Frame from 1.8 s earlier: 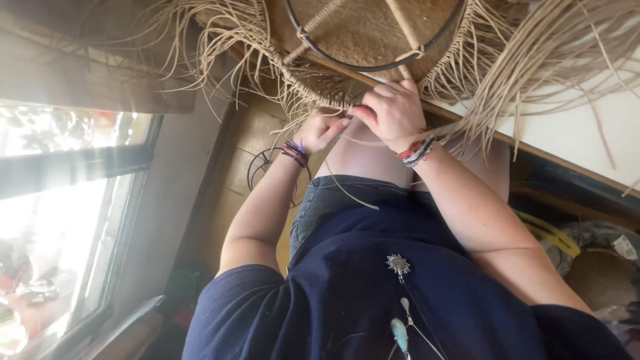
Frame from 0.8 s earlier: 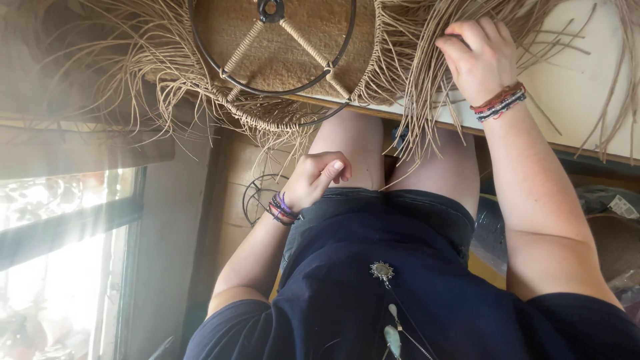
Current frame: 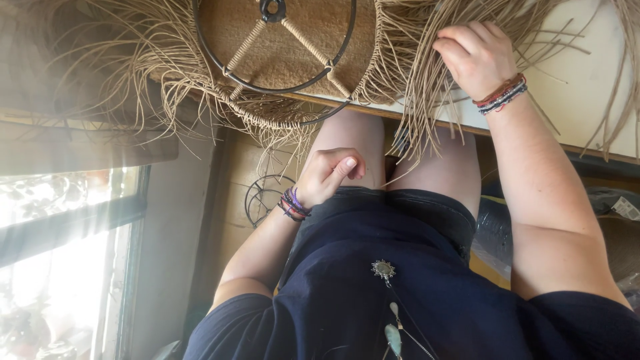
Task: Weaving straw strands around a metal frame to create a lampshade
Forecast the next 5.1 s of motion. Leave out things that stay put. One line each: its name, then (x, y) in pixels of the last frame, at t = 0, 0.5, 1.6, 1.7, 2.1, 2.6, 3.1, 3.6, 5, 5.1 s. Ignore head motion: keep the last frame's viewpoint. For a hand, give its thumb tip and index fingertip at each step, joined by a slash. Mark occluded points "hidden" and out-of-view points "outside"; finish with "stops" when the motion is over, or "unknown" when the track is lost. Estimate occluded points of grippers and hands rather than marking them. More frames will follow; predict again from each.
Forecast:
thin tan straw strand: (440, 40) (477, 119) (444, 91) (456, 91) (506, 131) (445, 205) (399, 215) (392, 214) (382, 225) (381, 225)
left hand: (352, 159)/(361, 177) (361, 142)/(388, 122) (375, 121)/(383, 127) (385, 132)/(390, 142) (368, 149)/(381, 140) (375, 143)/(377, 137) (381, 161)/(380, 156) (372, 163)/(370, 156) (370, 119)/(396, 124) (367, 118)/(391, 126)
right hand: (437, 42)/(436, 45) (444, 97)/(431, 94) (482, 119)/(467, 128) (501, 104)/(485, 110) (551, 94)/(532, 103) (504, 181)/(489, 181) (416, 191)/(403, 190) (404, 149)/(398, 146) (410, 159)/(406, 161) (406, 160)/(403, 160)

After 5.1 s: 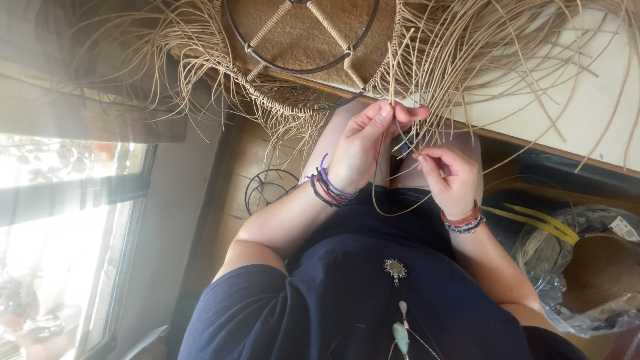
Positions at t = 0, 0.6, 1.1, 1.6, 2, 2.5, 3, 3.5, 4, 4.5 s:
thin tan straw strand: (392, 214) (368, 141) (362, 133) (352, 148) (356, 167) (357, 124) (340, 127) (346, 129) (337, 123) (332, 131)
left hand: (388, 104)/(411, 114) (302, 83)/(310, 86) (292, 90)/(301, 91) (346, 143)/(329, 109) (348, 132)/(348, 139) (350, 96)/(346, 99) (259, 125)/(302, 93) (293, 155)/(301, 103) (338, 138)/(337, 122) (314, 180)/(308, 171)
right hand: (420, 153)/(418, 153) (418, 188)/(410, 194) (425, 173)/(425, 183) (356, 98)/(350, 94) (351, 124)/(358, 98) (352, 113)/(352, 95) (344, 126)/(340, 134) (351, 118)/(346, 131) (347, 123)/(343, 134) (341, 126)/(334, 135)

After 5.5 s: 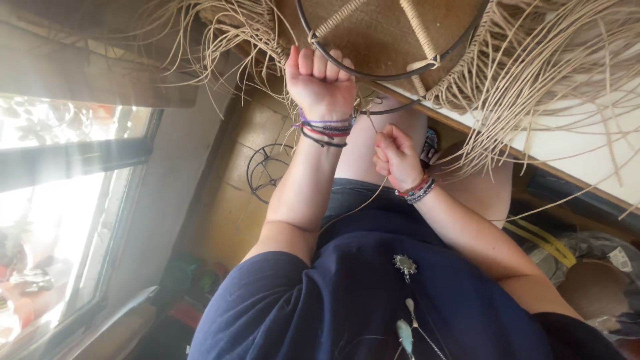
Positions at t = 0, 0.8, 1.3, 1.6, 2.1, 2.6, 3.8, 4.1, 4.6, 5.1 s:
thin tan straw strand: (372, 122) (355, 122) (364, 115) hidden hidden hidden hidden hidden hidden hidden
thin tan straw strand: hidden hidden hidden hidden (606, 166) outside (568, 217) (512, 176) (490, 187) (526, 226)
left hand: (295, 47)/(307, 79) (342, 140)/(331, 165) (358, 135)/(360, 142) (391, 163)/(385, 164) (495, 211)/(480, 209) (530, 188)/(548, 186) (522, 130)/(507, 157) (502, 194)/(477, 207) (439, 151)/(437, 122) (505, 116)/(496, 113)
right hand: (377, 135)/(386, 147) (363, 113)/(363, 104) (379, 131)/(381, 114) (505, 179)/(502, 172) (603, 172)/(613, 157) outside (604, 195)/(582, 184) (549, 194)/(525, 196) (526, 158)/(508, 156) (554, 205)/(533, 207)

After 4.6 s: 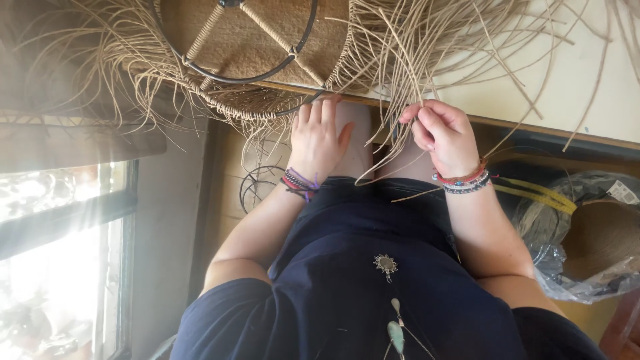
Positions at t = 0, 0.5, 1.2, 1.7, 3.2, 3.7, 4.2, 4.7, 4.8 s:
thin tan straw strand: (400, 145) (440, 172) (426, 171) (391, 135) (327, 127) (314, 143) (319, 142) (309, 116) (302, 129)
left hand: (353, 126)/(337, 100) (373, 76)/(367, 75) (428, 45)/(456, 65) (362, 92)/(384, 73) (191, 107)/(199, 110) (311, 135)/(281, 102) (329, 157)/(330, 168) (290, 94)/(272, 75) (247, 99)/(255, 85)
right hand: (421, 109)/(405, 112) (458, 145)/(441, 152) (436, 170)/(426, 172) (409, 162)/(395, 163) (416, 170)/(409, 169) (291, 96)/(289, 95) (319, 131)/(306, 128) (316, 114)/(312, 113) (312, 129)/(310, 129)

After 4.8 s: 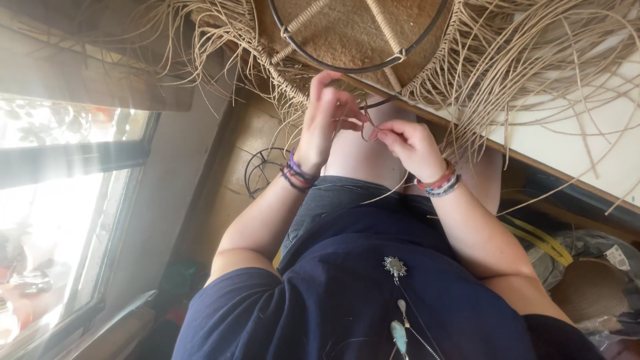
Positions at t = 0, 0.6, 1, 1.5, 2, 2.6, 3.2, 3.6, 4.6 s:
thin tan straw strand: (374, 132) (360, 151) (352, 130) (356, 115) (344, 131) (341, 136) hidden hidden hidden
thin tan straw strand: hidden hidden hidden hidden hidden hidden (453, 113) (421, 177) (428, 183)
left hand: (336, 90)/(340, 76) (346, 185)/(343, 175) (315, 84)/(320, 117) (280, 33)/(289, 64) (321, 151)/(322, 177) (342, 124)/(330, 134) (376, 151)/(378, 158) (381, 91)/(398, 79) (392, 148)/(417, 147)
right hand: (379, 133)/(376, 133) (365, 132)/(356, 137) (356, 125)/(356, 134) (364, 128)/(374, 139) (341, 160)/(343, 156) (343, 107)/(343, 97) (443, 106)/(451, 107) (469, 192)/(460, 180) (440, 193)/(437, 187)

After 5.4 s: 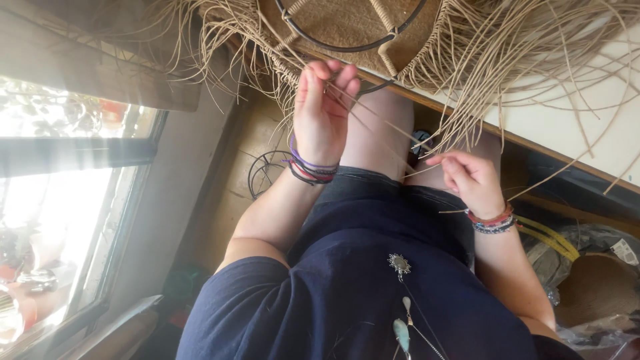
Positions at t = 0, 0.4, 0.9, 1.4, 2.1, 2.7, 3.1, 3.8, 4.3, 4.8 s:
thin tan straw strand: (390, 128) (374, 135) (367, 152) (376, 146) (389, 114) (364, 116) (361, 117) (355, 99) (354, 95) (343, 130)
left hand: (313, 71)/(325, 78) (302, 72)/(316, 76) (343, 130)/(361, 111) (369, 120)/(354, 85) (387, 102)/(388, 102) (347, 122)/(353, 94) (336, 168)/(338, 161) (289, 42)/(299, 72) (278, 37)/(296, 68) (331, 123)/(322, 148)
right hand: (445, 159)/(429, 163) (424, 175)/(423, 188) (425, 155)/(412, 154) (359, 85)/(359, 83) (389, 122)/(392, 118) (368, 121)/(360, 128) (363, 118)/(352, 123) (365, 111)/(376, 124) (366, 117)/(376, 126) (352, 94)/(350, 81)

